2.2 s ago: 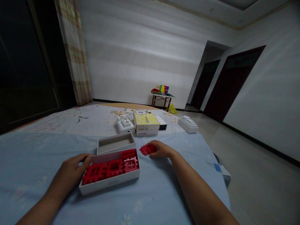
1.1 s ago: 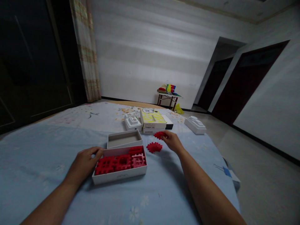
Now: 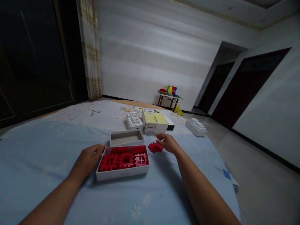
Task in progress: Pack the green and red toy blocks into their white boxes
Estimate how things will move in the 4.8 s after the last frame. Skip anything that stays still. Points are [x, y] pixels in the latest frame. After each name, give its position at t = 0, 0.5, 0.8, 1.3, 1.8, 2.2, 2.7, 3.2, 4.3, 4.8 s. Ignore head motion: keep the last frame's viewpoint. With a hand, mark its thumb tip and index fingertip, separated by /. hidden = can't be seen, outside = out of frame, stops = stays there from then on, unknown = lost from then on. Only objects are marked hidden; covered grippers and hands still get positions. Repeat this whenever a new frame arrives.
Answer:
red curved toy block: [155, 147] [155, 145] [158, 145] [159, 141] [161, 138] [148, 132] [117, 149] [117, 148] [113, 152] [112, 152]
right hand: [156, 141]/[154, 136] [155, 149]/[154, 142] [160, 150]/[157, 142] [159, 143]/[159, 141] [163, 140]/[163, 135] [150, 136]/[148, 128] [119, 152]/[114, 143] [121, 148]/[115, 143] [116, 152]/[112, 154] [114, 153]/[110, 153]

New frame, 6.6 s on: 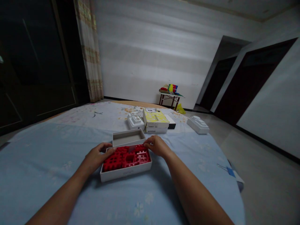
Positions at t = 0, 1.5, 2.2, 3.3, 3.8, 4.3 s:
white box base: [126, 162] [122, 168] stops
white box lid: [129, 137] [130, 138] [155, 140] [142, 138] [126, 155] [127, 153]
left hand: [115, 148]/[112, 146] [107, 144]/[110, 148] stops
right hand: [144, 145]/[142, 147] [146, 139]/[144, 138] [168, 135]/[167, 140] [152, 151]/[151, 132] [139, 168]/[135, 143] [140, 168]/[135, 144]

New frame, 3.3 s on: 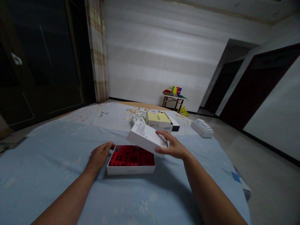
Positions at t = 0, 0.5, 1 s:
white box lid: [148, 137] [132, 153] [133, 152]
right hand: [157, 151]/[156, 133] [145, 166]/[141, 142] [145, 166]/[141, 144]

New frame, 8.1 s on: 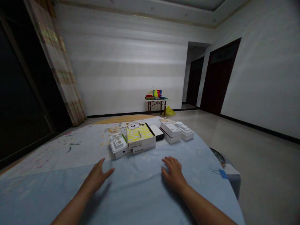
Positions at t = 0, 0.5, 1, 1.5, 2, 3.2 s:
left hand: [112, 169]/[103, 161] [121, 155]/[116, 145] unknown
right hand: [166, 168]/[164, 160] [163, 173]/[159, 167] stops

